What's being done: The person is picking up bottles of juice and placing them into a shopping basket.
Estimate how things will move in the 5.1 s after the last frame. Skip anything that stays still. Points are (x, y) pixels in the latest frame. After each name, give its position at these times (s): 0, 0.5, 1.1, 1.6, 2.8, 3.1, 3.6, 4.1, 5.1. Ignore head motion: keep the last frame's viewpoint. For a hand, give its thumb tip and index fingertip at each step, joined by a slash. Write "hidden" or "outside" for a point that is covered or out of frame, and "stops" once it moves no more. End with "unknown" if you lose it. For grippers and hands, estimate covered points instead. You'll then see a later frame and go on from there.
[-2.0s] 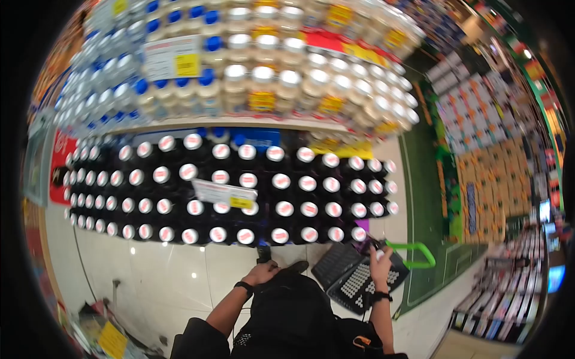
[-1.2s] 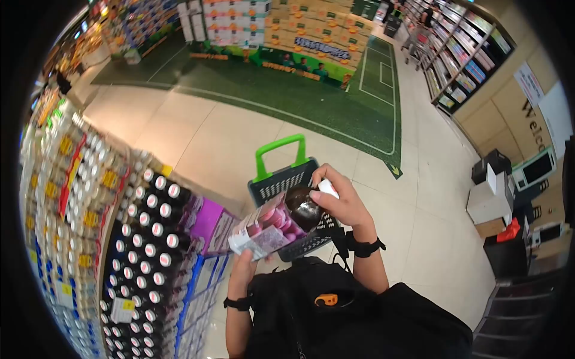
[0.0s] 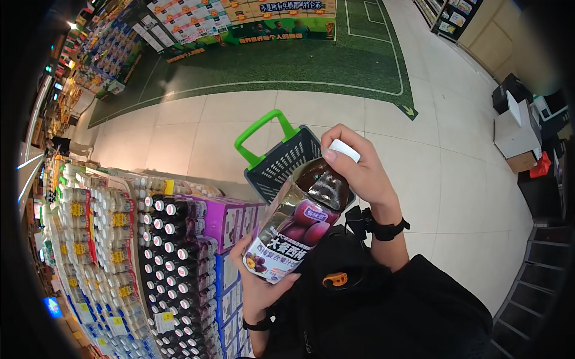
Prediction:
dark prune juice bottle with white cap: (298, 215) (279, 226) (284, 206) (299, 223) (304, 220) (306, 222) (298, 221) stops
left hand: (298, 274)/(246, 233) (240, 243)/(263, 233) (282, 263)/(277, 262) (293, 281)/(284, 276) (295, 274)/(284, 271) (293, 273)/(283, 271) (287, 275)/(281, 272) (255, 272)/(255, 270) (190, 278)/(186, 270)
right hand: (322, 154)/(324, 151) (285, 211)/(293, 189) (288, 211)/(288, 201) (298, 225)/(298, 216) (300, 224)/(301, 224) (301, 225)/(301, 223) (289, 228)/(291, 224) (204, 212)/(209, 207) (184, 260)/(181, 248)

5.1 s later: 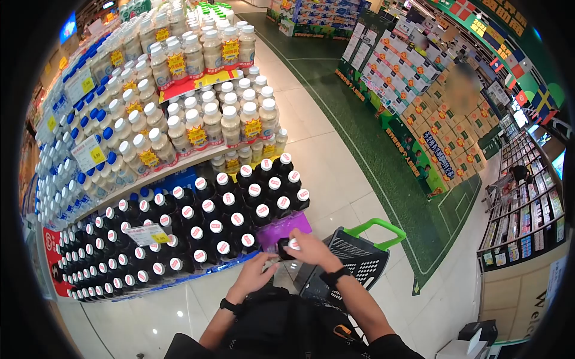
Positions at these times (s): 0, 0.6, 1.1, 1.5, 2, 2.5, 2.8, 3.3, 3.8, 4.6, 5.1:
dark prune juice bottle with white cap: (284, 250) (331, 267) (342, 280) (347, 278) (349, 281) (344, 288) (356, 292) (385, 302) (378, 292) (322, 269) (311, 269)
left hand: (278, 265)/(275, 253) (302, 268)/(321, 247) (310, 321)/(327, 262) (322, 321)/(338, 275) (328, 272)/(334, 251) (333, 300)/(339, 268) (344, 310)/(351, 278) (375, 312)/(389, 282) (319, 294)/(312, 285) (300, 296)/(296, 296) (321, 261)/(314, 249)
right hand: (286, 247)/(293, 235) (391, 249)/(389, 248) (411, 250)/(404, 250) (411, 253)/(410, 250) (400, 273)/(409, 265) (390, 291)/(401, 281) (407, 292)/(416, 281) (424, 312)/(437, 298) (388, 296)/(393, 288) (325, 270)/(331, 272) (309, 273)/(313, 270)

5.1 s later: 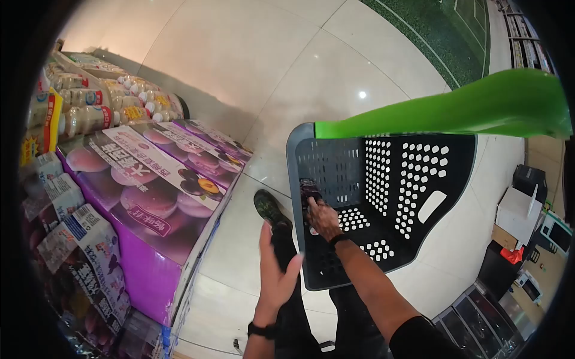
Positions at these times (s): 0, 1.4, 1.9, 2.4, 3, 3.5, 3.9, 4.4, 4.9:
dark prune juice bottle with white cap: (310, 195) (314, 206) stops
dark mulberry juice bottle with white cap: (76, 256) (76, 256) (76, 256) (63, 251) (101, 250) hidden hidden hidden hidden
left hand: (299, 252)/(268, 220) (300, 294)/(279, 267) outside unknown
right hand: (307, 212)/(311, 201) (321, 232)/(319, 220) (499, 288)/(509, 253) unknown

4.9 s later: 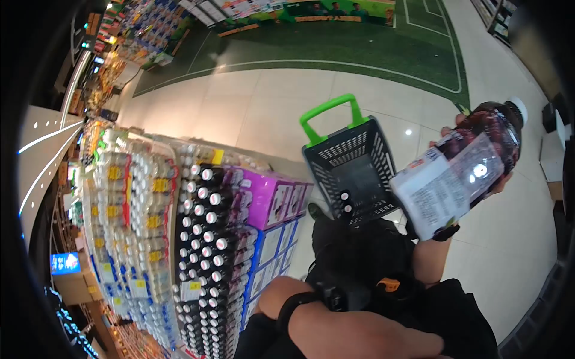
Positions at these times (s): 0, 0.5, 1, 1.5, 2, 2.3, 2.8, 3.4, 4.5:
dark mulberry juice bottle with white cap: (458, 171) (428, 163) (365, 183) (362, 195) (338, 163) (347, 169) (338, 180) stops
left hand: outside (269, 309)/(309, 266) (326, 250)/(326, 188) (340, 260)/(330, 192) (316, 202)/(304, 183) (311, 236)/(308, 230) (305, 241)/(305, 238) (307, 239)/(307, 238) (308, 225)/(307, 222)
right hand: (510, 181)/(474, 110) (483, 180)/(454, 123) (436, 178)/(416, 110) (419, 150)/(405, 136) (345, 156)/(354, 143) (345, 174)/(346, 165) (340, 186)/(338, 180) (340, 188)/(339, 181) (357, 174)/(361, 168)

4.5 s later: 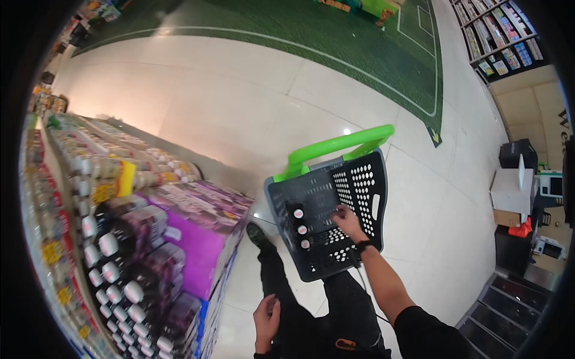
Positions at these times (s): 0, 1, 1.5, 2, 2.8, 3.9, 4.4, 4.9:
dark prune juice bottle with white cap: hidden (141, 295) (154, 289) outside hidden outside hidden outside
left hand: (277, 301)/(273, 294) (141, 289)/(124, 282) (149, 285)/(127, 278) outside unknown
right hand: (332, 216)/(337, 206) (530, 308)/(541, 278) unknown

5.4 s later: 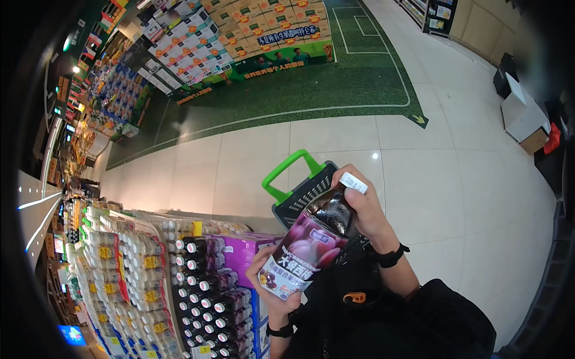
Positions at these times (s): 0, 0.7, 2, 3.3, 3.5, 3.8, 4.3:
dark prune juice bottle with white cap: (308, 242) (289, 224) (309, 220) stops
left hand: (301, 288)/(261, 255) (293, 246)/(282, 235) (299, 282)/(298, 282) (268, 279)/(265, 277) (239, 283)/(233, 283) (208, 278)/(194, 280) (214, 275)/(201, 275)
right hand: (349, 186)/(336, 180) (298, 202)/(306, 198) (309, 222)/(306, 220) (314, 203)/(311, 195) (292, 180)/(290, 169) (314, 167)/(313, 150) (330, 156)/(328, 138)

